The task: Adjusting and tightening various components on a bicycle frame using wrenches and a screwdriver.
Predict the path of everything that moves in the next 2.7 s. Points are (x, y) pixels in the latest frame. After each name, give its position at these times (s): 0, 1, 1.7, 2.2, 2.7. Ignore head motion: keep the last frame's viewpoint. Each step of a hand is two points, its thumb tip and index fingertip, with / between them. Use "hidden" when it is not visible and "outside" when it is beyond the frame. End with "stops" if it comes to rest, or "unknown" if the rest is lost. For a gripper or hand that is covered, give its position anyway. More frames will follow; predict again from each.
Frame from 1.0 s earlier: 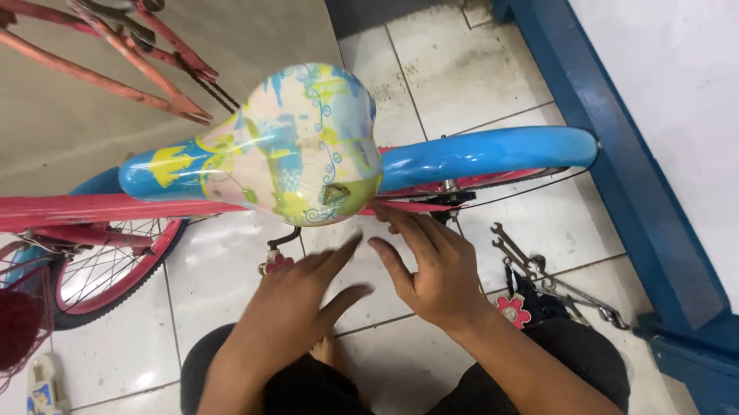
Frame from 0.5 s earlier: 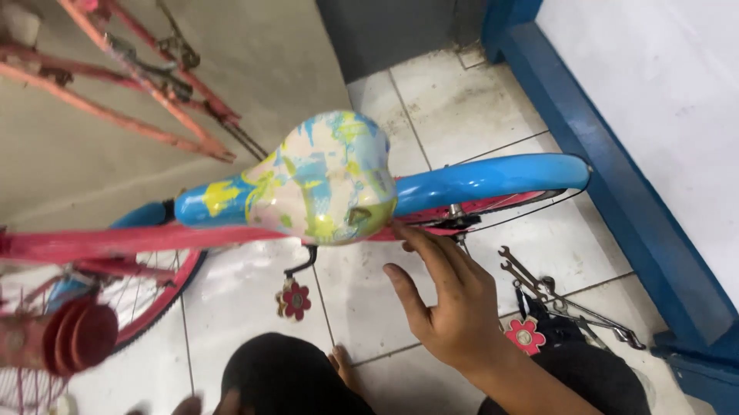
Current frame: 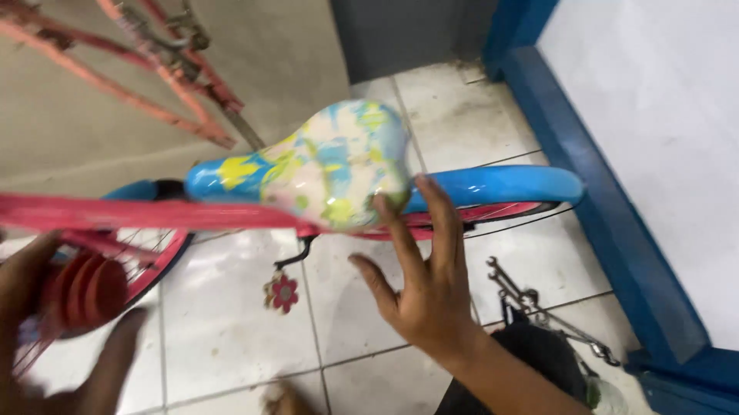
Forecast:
pink and blue children's bicycle: (294, 217) (205, 273) (255, 277) (267, 281) (238, 276)
right hand: (352, 256)/(374, 199) (295, 278)/(305, 225) (338, 330)/(337, 279) (325, 323)/(325, 275) (338, 311)/(346, 266)

